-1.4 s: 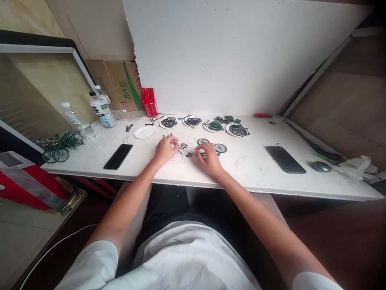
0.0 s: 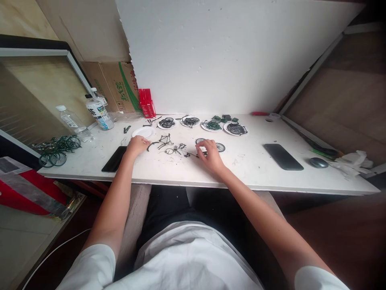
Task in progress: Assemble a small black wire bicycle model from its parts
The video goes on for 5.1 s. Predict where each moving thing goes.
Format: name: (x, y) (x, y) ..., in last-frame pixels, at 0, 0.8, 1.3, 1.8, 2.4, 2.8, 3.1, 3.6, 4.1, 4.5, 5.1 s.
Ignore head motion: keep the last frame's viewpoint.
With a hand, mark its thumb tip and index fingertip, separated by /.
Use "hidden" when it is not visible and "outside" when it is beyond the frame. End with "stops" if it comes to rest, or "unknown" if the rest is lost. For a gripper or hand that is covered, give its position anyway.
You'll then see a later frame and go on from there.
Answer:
black wire bicycle frame: (164, 143) (166, 140) (165, 136) (173, 135) (191, 141) (191, 142) (192, 142) (192, 141) (191, 139) (190, 138) (188, 137)
thin black bicycle fork piece: hidden (215, 154) (216, 151) (203, 144) (197, 149) (197, 148) (196, 150) (196, 149) (196, 145) stops
left hand: (150, 143)/(148, 144) (162, 147)/(162, 144) (164, 145)/(164, 143) (177, 143)/(173, 142) (193, 151)/(187, 148) (193, 150)/(188, 148) (195, 151)/(190, 148) (195, 151)/(190, 148) (195, 150)/(194, 145) (198, 150)/(196, 145) (193, 152)/(193, 143)
right hand: (200, 148)/(196, 148) (217, 157)/(213, 157) (216, 151)/(213, 152) (202, 149)/(207, 144) (196, 150)/(198, 148) (196, 150)/(197, 149) (195, 153)/(196, 149) (193, 155)/(196, 150) (198, 148)/(198, 149) (198, 147)/(199, 148) (196, 147)/(196, 146)

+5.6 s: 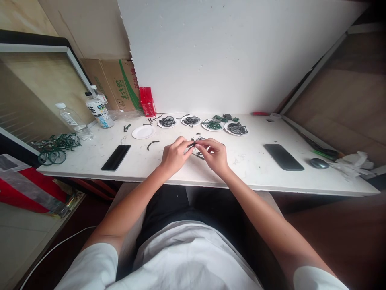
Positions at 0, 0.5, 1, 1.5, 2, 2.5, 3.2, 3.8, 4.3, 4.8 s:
black wire bicycle frame: (192, 144) (182, 140) (173, 139) (173, 140) (175, 141) (174, 141) (176, 144) (185, 159) stops
left hand: (193, 148)/(194, 143) (186, 139)/(184, 135) (173, 133)/(171, 133) (170, 133)/(170, 135) (172, 135)/(172, 137) (173, 135)/(172, 136) (175, 137)/(176, 137) (190, 149)/(192, 149) (188, 147)/(191, 147) (188, 146)/(190, 147)
right hand: (197, 146)/(195, 144) (202, 143)/(198, 140) (196, 154)/(196, 151) (186, 162)/(183, 156) (185, 164)/(182, 161) (189, 159)/(189, 161) (195, 154)/(191, 156) (202, 145)/(200, 147) (198, 147)/(196, 149) (198, 147)/(197, 149)

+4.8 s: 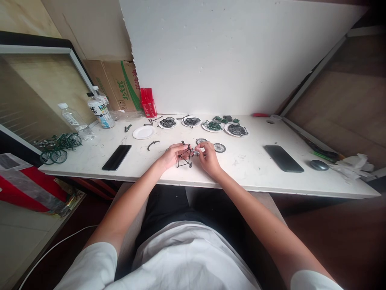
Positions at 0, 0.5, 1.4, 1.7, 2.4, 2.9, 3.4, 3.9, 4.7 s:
black wire bicycle frame: (184, 158) (184, 159) (182, 158) (182, 158) (185, 156) (190, 148) stops
left hand: (188, 147)/(190, 147) (188, 148)/(191, 148) (188, 147)/(189, 148) (189, 147)/(190, 149) (189, 147)/(193, 147) (196, 146)/(195, 142) stops
right hand: (198, 148)/(197, 150) (196, 148)/(195, 150) (195, 152)/(194, 151) (195, 152)/(194, 151) (200, 144)/(199, 146) (204, 141)/(200, 144) (201, 142)/(199, 143) stops

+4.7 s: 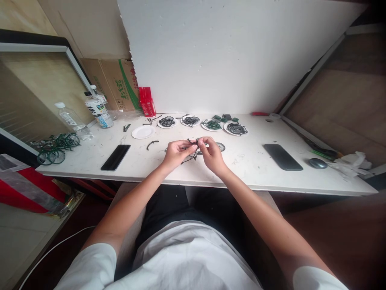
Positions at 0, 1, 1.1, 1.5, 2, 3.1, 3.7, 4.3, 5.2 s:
black wire bicycle frame: (191, 149) (190, 150) (190, 150) (190, 150) (190, 149) (190, 148) (190, 149) (189, 149) (178, 152)
left hand: (197, 147)/(196, 142) (197, 147)/(196, 142) (197, 147)/(196, 142) (196, 147)/(196, 142) (197, 147)/(196, 143) (196, 147)/(196, 142) (196, 147)/(196, 143) (196, 148)/(195, 144) (184, 143)/(184, 141)
right hand: (199, 141)/(197, 143) (198, 142)/(197, 143) (198, 142)/(197, 143) (199, 142)/(196, 143) (200, 143)/(197, 144) (198, 141)/(196, 144) (196, 142)/(196, 148) (195, 143)/(195, 148) (200, 153)/(201, 154)

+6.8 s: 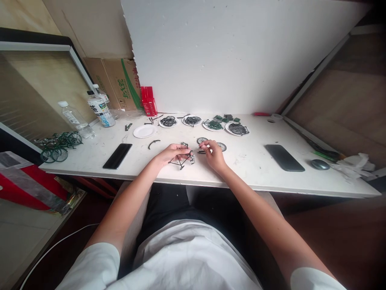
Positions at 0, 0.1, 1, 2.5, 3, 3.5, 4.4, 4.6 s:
right hand: (203, 144)/(200, 147) (202, 144)/(200, 147) (201, 145)/(199, 147) (201, 145)/(199, 147) (200, 145)/(200, 145) (201, 144)/(200, 149) (200, 144)/(202, 156) (201, 144)/(203, 157)

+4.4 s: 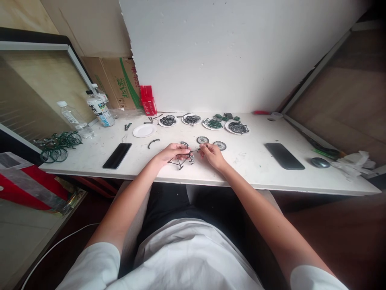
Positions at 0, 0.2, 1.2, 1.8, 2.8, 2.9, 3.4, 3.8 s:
black wire bicycle frame: (180, 159) (180, 158) (180, 158) (179, 144) stops
left hand: (190, 152)/(191, 151) (190, 152)/(191, 151) (190, 153)/(191, 150) (189, 149)/(187, 142) (189, 144)/(191, 142) (189, 144)/(191, 142) (189, 144)/(191, 140) (189, 144)/(191, 139)
right hand: (200, 143)/(202, 155) (201, 143)/(203, 156) (200, 145)/(202, 154) (197, 146)/(196, 146) (200, 142)/(199, 154) (200, 142)/(200, 156) (199, 143)/(199, 147) (198, 144)/(200, 149)

